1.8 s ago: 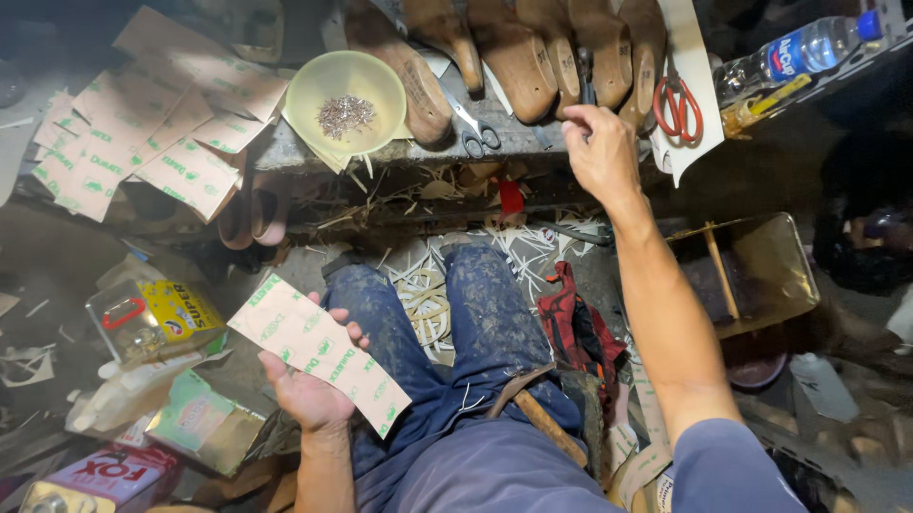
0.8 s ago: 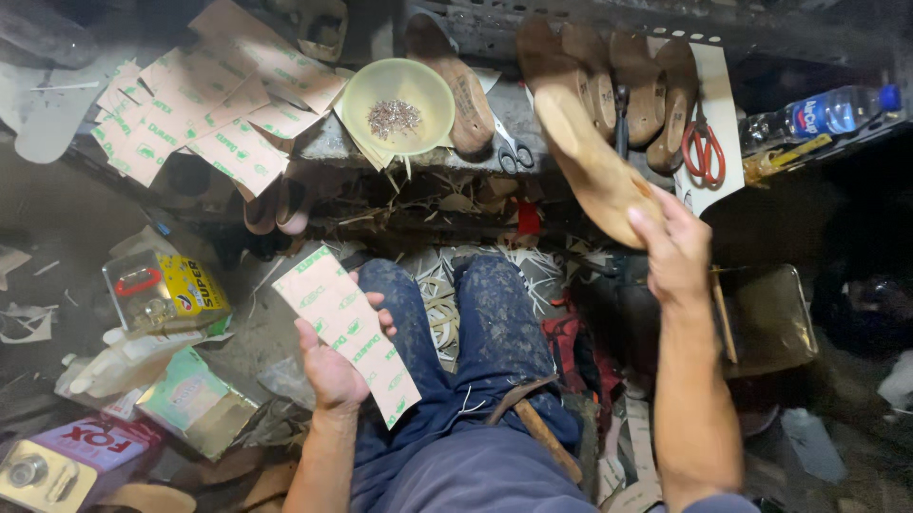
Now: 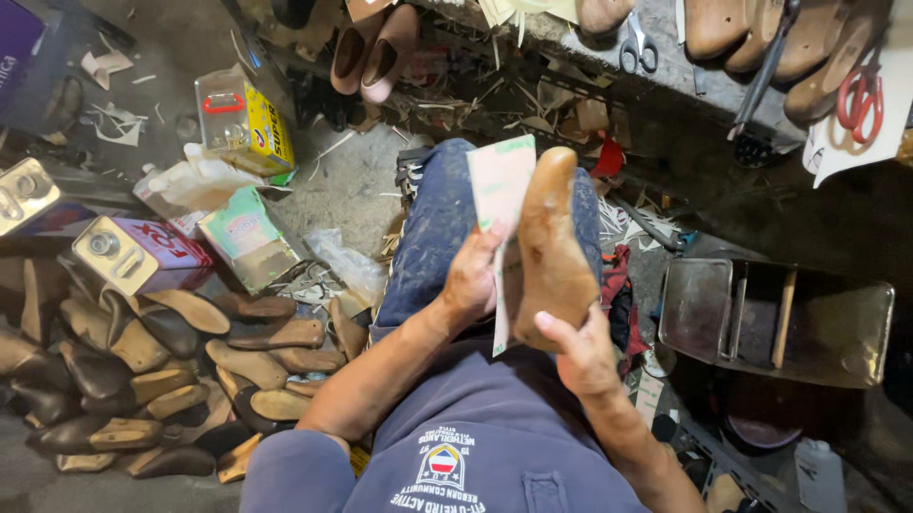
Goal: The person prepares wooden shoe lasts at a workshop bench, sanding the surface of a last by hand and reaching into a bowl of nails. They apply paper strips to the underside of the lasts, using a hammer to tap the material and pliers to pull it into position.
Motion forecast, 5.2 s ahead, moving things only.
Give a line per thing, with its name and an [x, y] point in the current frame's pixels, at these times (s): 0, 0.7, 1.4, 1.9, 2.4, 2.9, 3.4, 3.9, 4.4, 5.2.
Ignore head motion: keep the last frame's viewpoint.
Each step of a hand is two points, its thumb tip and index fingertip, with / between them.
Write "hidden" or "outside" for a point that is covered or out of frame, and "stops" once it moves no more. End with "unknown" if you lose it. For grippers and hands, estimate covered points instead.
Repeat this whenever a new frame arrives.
pink and white insole strip with green print: [502, 228] [488, 216] [496, 263] [498, 202] [504, 232] [505, 240] [556, 175] [493, 201] stops
light brown wooden shoe last: [553, 249] [525, 257] [481, 223] [479, 238] [522, 268] [544, 264] [549, 203] hidden hidden hidden
left hand: [512, 229]/[528, 205] [525, 280]/[558, 211] [449, 181]/[496, 173] [448, 234]/[486, 148] [523, 275]/[561, 210] [549, 277]/[553, 178] [563, 256]/[548, 155] [507, 197]/[562, 180] [511, 195]/[563, 178] [517, 197]/[567, 180]
right hand: [540, 313]/[557, 272] [519, 336]/[569, 279] [591, 312]/[560, 265] [504, 359]/[535, 283] [555, 386]/[564, 306] [578, 371]/[578, 300] [574, 282]/[566, 238] outside outside outside

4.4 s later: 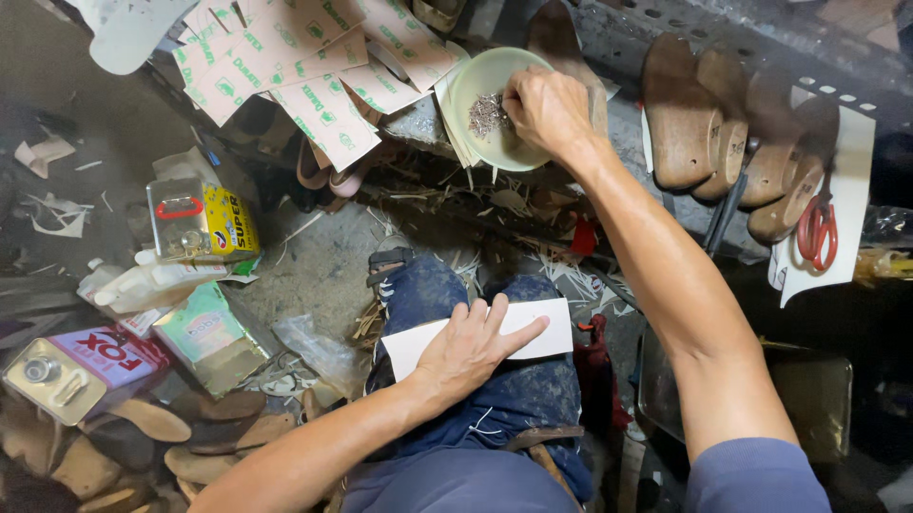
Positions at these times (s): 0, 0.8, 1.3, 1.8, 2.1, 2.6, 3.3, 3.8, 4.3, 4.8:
pink and white insole strip with green print: [478, 336] [485, 338] [492, 339] [488, 340] [497, 341] [498, 341] [497, 338] [497, 341] stops
wooden-handled hammer: [545, 460] [545, 460] [545, 460] [545, 460] [545, 460] [545, 460] [545, 460] [545, 460] [545, 460] [575, 465]
pinch of small nails: hidden [509, 98] [521, 100] [532, 258] [538, 348] [539, 348] [550, 340] [567, 338] [562, 334] [568, 344]
left hand: [496, 331]/[549, 319] [502, 334]/[553, 321] [506, 337]/[561, 325] [504, 339]/[546, 310] [511, 340]/[550, 308] [515, 338]/[551, 307] [512, 338]/[550, 307] [519, 341]/[558, 319] stops
right hand: [517, 97]/[515, 102] [518, 93]/[518, 98] [525, 98]/[528, 104] [549, 349]/[556, 350] [565, 343]/[561, 338] [545, 352]/[542, 351] [571, 341]/[569, 339] [575, 335]/[571, 333] [564, 334]/[565, 332] [567, 482]/[576, 474]

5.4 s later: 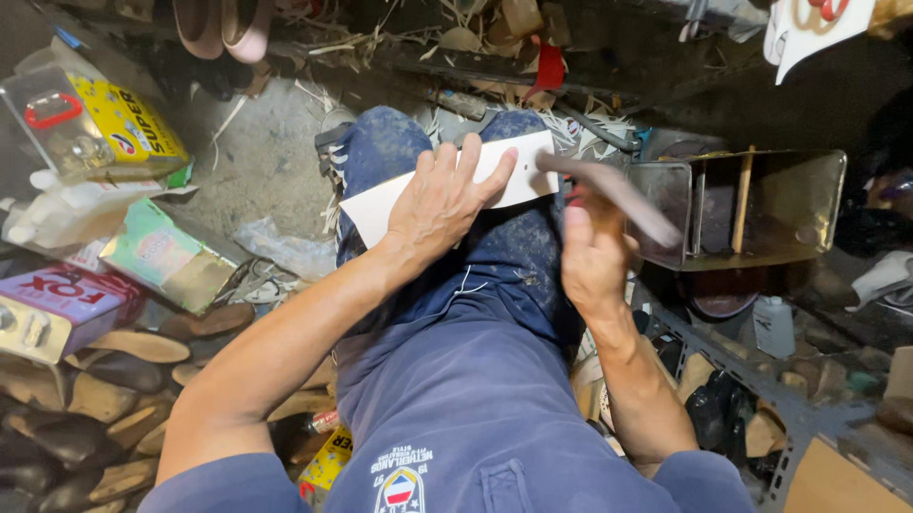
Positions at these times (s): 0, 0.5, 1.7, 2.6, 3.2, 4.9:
wooden-handled hammer: [602, 204] [582, 173] [482, 164] [528, 206] [500, 227] [544, 309]
left hand: [484, 182]/[512, 154] [486, 183]/[506, 146] [412, 214]/[395, 182] [413, 210]/[416, 185] [407, 209]/[418, 182] [416, 196]/[425, 170]
right hand: [578, 207]/[588, 191] [539, 182]/[562, 166] [441, 201]/[455, 174] [497, 228]/[497, 199] [481, 239]/[467, 223] outside

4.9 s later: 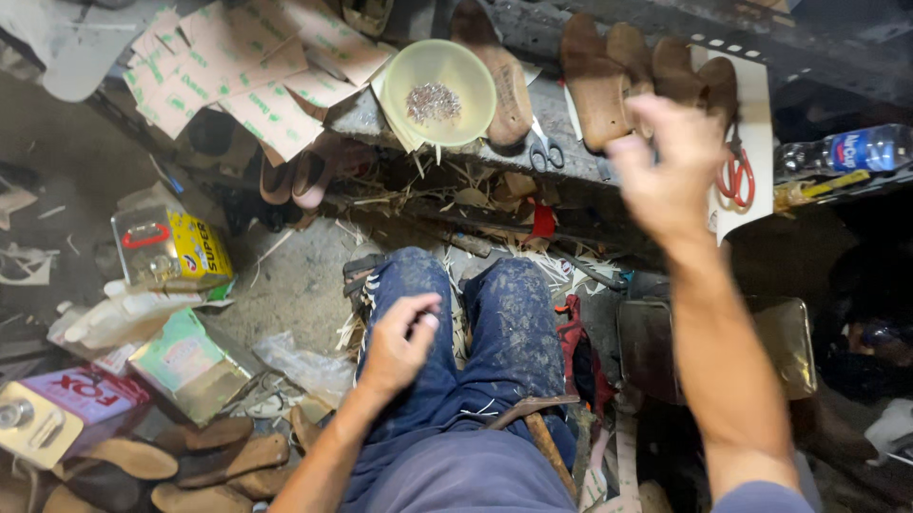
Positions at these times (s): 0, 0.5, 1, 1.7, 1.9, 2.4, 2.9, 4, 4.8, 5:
pale green bowl of nails: [438, 93] [438, 91] [501, 96] [494, 77] [499, 69] [518, 109] [534, 139] [510, 166] [545, 128] [548, 125]
brown wooden shoe last: [496, 78] [521, 82] [638, 239] [465, 356] [473, 357] stops
black-handled scissors: [544, 148] [544, 148] [544, 148] [544, 148] [544, 148] [550, 124] [557, 98] hidden [663, 242] hidden
left hand: [433, 320]/[442, 300] [419, 126]/[384, 100] [463, 121]/[452, 92] [464, 105]/[439, 76] [462, 101]/[443, 71] [478, 137]/[466, 108] [495, 162]/[489, 131] [466, 191]/[460, 158] [510, 146]/[504, 121] [510, 142]/[509, 120]
right hand: [641, 132]/[642, 101] [534, 100]/[532, 87] [659, 282]/[655, 258] [516, 376]/[506, 326] [534, 206]/[533, 188] [557, 101]/[555, 90] [580, 85]/[573, 75] [545, 109]/[546, 105] [666, 239]/[656, 223] [610, 324]/[599, 311]

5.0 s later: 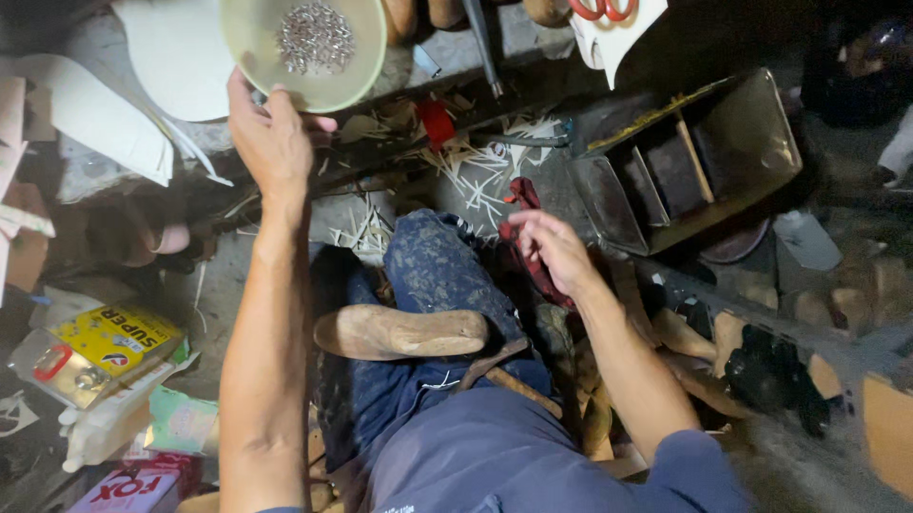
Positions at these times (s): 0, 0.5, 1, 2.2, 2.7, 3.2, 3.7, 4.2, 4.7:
pale green bowl of nails: [304, 38] [284, 12] stops
brown wooden shoe last: [401, 333] [401, 333] [417, 341] [376, 314] [356, 307] [352, 310] [356, 321] [387, 319] [326, 342]
pink insole strip with green print: hidden hidden hidden hidden hidden outside [43, 405] [127, 439] [169, 415]
left hand: [271, 94]/[254, 59] [414, 282]/[381, 219] [474, 346]/[457, 291] [214, 417]/[209, 399] outside outside [82, 407]/[66, 385] [101, 465]/[86, 397] [132, 426]/[149, 371]
right hand: [532, 221]/[515, 211] [525, 255]/[516, 251] [494, 238]/[490, 234] [399, 347]/[346, 310] [371, 338]/[334, 294] [367, 338]/[335, 290] [391, 352]/[346, 303] [414, 364]/[398, 306] [381, 380]/[325, 330]

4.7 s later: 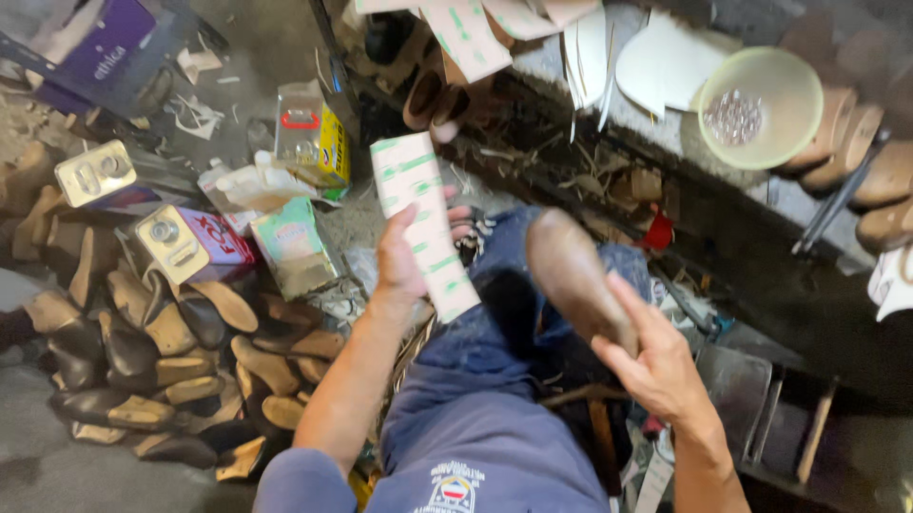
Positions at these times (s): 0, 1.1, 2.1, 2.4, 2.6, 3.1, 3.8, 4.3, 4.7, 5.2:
pink insole strip with green print: [425, 225] [400, 230] stops
pink insole strip with green print: hidden outside [381, 183] [379, 203] [385, 194] [415, 113] [383, 128] [391, 117] [407, 66] hidden
pink insole strip with green print: hidden outside outside outside outside [426, 45] [380, 89] [394, 77] [417, 18] hidden
left hand: [415, 208]/[444, 190] [374, 14]/[385, 32] [336, 169]/[346, 169] [354, 172]/[356, 177] [361, 162]/[363, 165] [393, 71]/[401, 58] [364, 90]/[356, 82] [367, 77]/[369, 71] [387, 11]/[390, 4] [401, 67]/[373, 99]
right hand: [597, 343]/[613, 277] outside outside outside outside [489, 130]/[474, 140] [536, 8]/[534, 9] [524, 63]/[520, 71] [547, 38]/[539, 43] [673, 302]/[677, 289]

